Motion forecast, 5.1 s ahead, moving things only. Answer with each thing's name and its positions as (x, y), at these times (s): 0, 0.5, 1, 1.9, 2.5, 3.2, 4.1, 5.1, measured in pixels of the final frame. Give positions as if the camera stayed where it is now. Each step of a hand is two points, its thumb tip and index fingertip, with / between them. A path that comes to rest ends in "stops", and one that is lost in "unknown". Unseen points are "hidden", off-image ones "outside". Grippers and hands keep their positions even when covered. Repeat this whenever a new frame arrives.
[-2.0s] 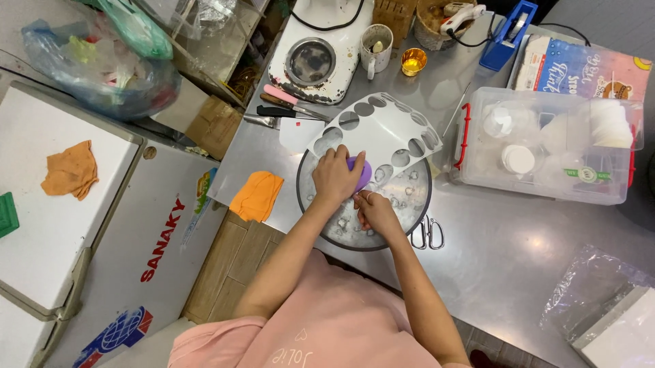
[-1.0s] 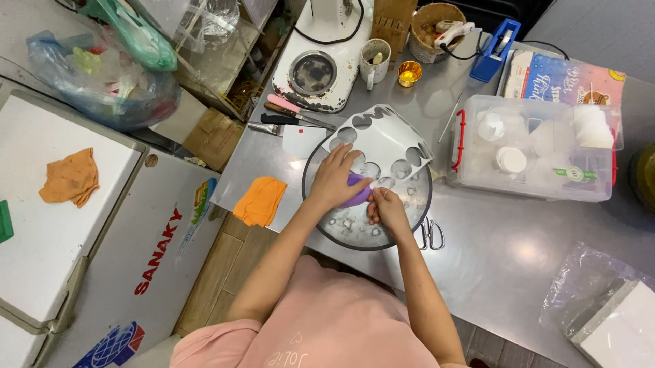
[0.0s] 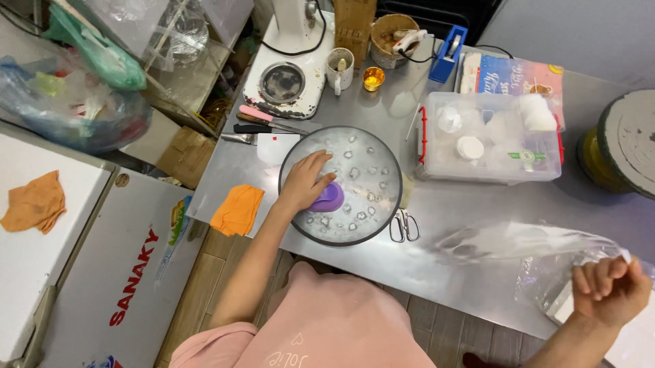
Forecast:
purple circle paper punch: (324, 196) (330, 195) (332, 194) (317, 181) (302, 178) (300, 168) (293, 172) (293, 172)
white sheet with punched holes: (527, 242) (599, 259) (488, 244) (490, 253) (484, 253) stops
left hand: (334, 176)/(329, 156) (337, 173)/(335, 162) (338, 169)/(337, 160) (313, 166)/(304, 164) (281, 162)/(292, 164) (309, 171)/(291, 157) (317, 198)/(310, 189) (323, 210)/(316, 192)
right hand: (635, 267)/(615, 285) (544, 297)/(530, 307) (446, 279)/(438, 284) (446, 267)/(446, 280) (391, 225)/(395, 225) (324, 199)/(333, 177) (320, 199)/(337, 163) (323, 198)/(336, 169)

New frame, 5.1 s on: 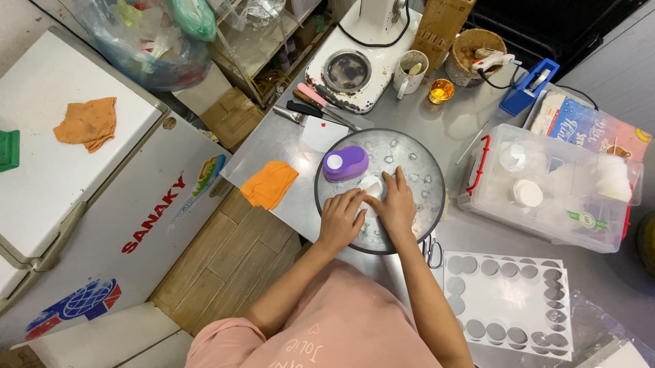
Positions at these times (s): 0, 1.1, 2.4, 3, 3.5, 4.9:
stack of white paper circles: (370, 187) (376, 191) (410, 225) (450, 238) (436, 236) (416, 274)
left hand: (364, 211)/(363, 192) (366, 189)/(363, 186) (398, 219)/(400, 201) (399, 228)/(399, 222) (424, 231)/(425, 225) (418, 292)/(420, 274)
right hand: (364, 198)/(386, 174) (365, 198)/(382, 177) (444, 233)/(443, 229) (458, 242)/(455, 238) (434, 244)/(449, 231) (430, 279)/(410, 255)

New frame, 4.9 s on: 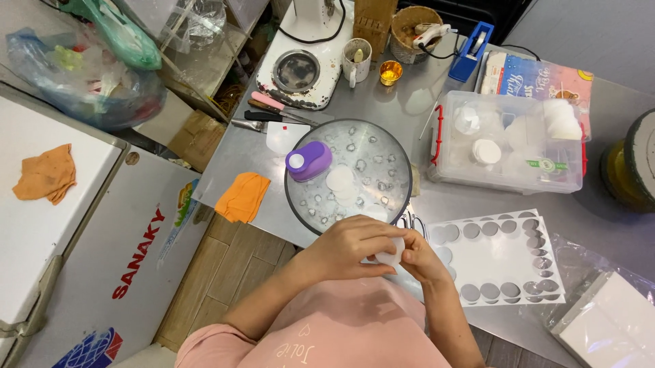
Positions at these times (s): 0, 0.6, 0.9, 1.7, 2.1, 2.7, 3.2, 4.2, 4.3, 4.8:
stack of white paper circles: (390, 252) (382, 263) (383, 263) (383, 238) (393, 243) (408, 246) (494, 170) (491, 157) stops
left hand: (390, 269)/(387, 251) (337, 190)/(343, 178) (340, 190)/(339, 185) (386, 260)/(384, 237) (393, 264)/(390, 239) (406, 261)/(406, 246) (490, 187)/(490, 170) (495, 141)/(492, 134) (459, 140)/(455, 134) (350, 188)/(357, 165)
right hand: (407, 254)/(385, 236) (392, 265)/(379, 259) (393, 265)/(380, 260) (395, 237)/(374, 225) (407, 248)/(386, 226) (423, 249)/(397, 225) (494, 244)/(467, 233) (464, 241)/(445, 236) (446, 237)/(433, 238) (400, 224)/(396, 224)

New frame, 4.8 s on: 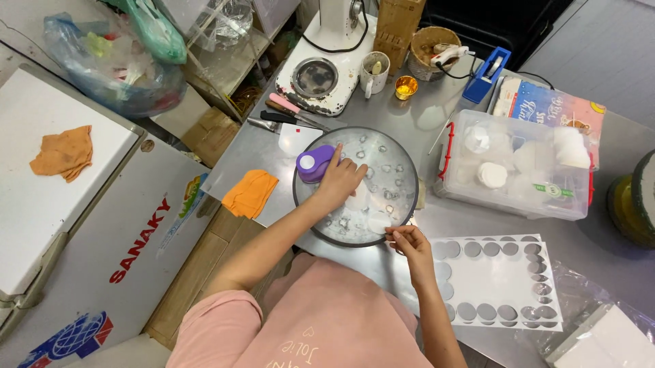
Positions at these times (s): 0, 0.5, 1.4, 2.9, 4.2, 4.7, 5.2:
stack of white paper circles: (358, 191) (364, 195) (400, 260) (404, 226) (446, 237) (452, 239) (439, 236)
left hand: (351, 191)/(360, 169) (366, 192)/(370, 182) (354, 187)/(356, 172) (373, 222)/(379, 198) (398, 217)/(403, 200) stops
right hand: (396, 232)/(393, 232) (385, 226)/(385, 211) (418, 244)/(395, 234) (385, 225)/(384, 222) (426, 222)/(429, 222) (428, 226)/(433, 225) (413, 224)/(419, 222)

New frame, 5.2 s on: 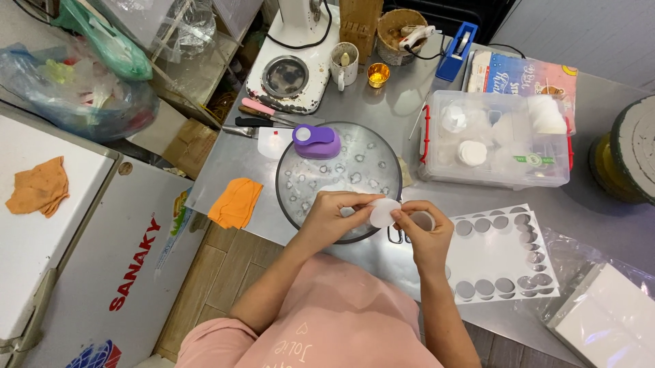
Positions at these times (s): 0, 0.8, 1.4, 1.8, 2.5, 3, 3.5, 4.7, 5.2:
stack of white paper circles: (422, 221) (390, 243) (390, 229) (404, 225) (463, 239) (454, 242) (386, 233) (371, 234) (358, 231)
left hand: (372, 210)/(379, 193) (385, 235)/(375, 221) (393, 245)/(382, 228) (402, 239)/(399, 224) (485, 166)/(483, 153) (494, 161)/(505, 141) (325, 204)/(321, 175) (319, 229)/(313, 202) (355, 237)/(362, 208)
right hand: (395, 213)/(400, 210) (410, 234)/(372, 229) (410, 223)/(380, 220) (420, 224)/(388, 213) (481, 226)/(467, 226) (472, 228)/(457, 228) (396, 215)/(382, 219) (376, 214)/(360, 216) (376, 205)/(348, 212)

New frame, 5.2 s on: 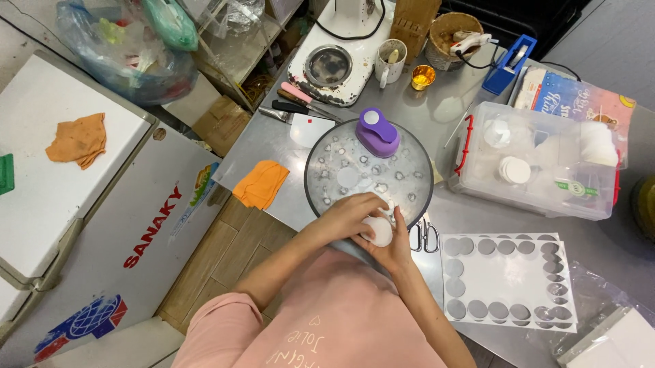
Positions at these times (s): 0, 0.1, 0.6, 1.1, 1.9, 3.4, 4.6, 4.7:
stack of white paper circles: (377, 231) (378, 229) (391, 225) (390, 217) (400, 217) (401, 216) (416, 216) (414, 218)
left hand: (372, 236)/(385, 209) (371, 202)/(374, 183) (352, 190)/(347, 165) (354, 190)/(351, 165) (392, 234)/(397, 214) (399, 227)/(400, 210) (406, 207)/(417, 201) (406, 203)/(417, 197)
right hand: (399, 208)/(370, 210) (398, 209)/(369, 205) (412, 208)/(388, 199) (411, 200)/(385, 189) (423, 201)/(397, 185) (419, 204)/(394, 191) (427, 212)/(428, 182) (425, 212)/(422, 184)

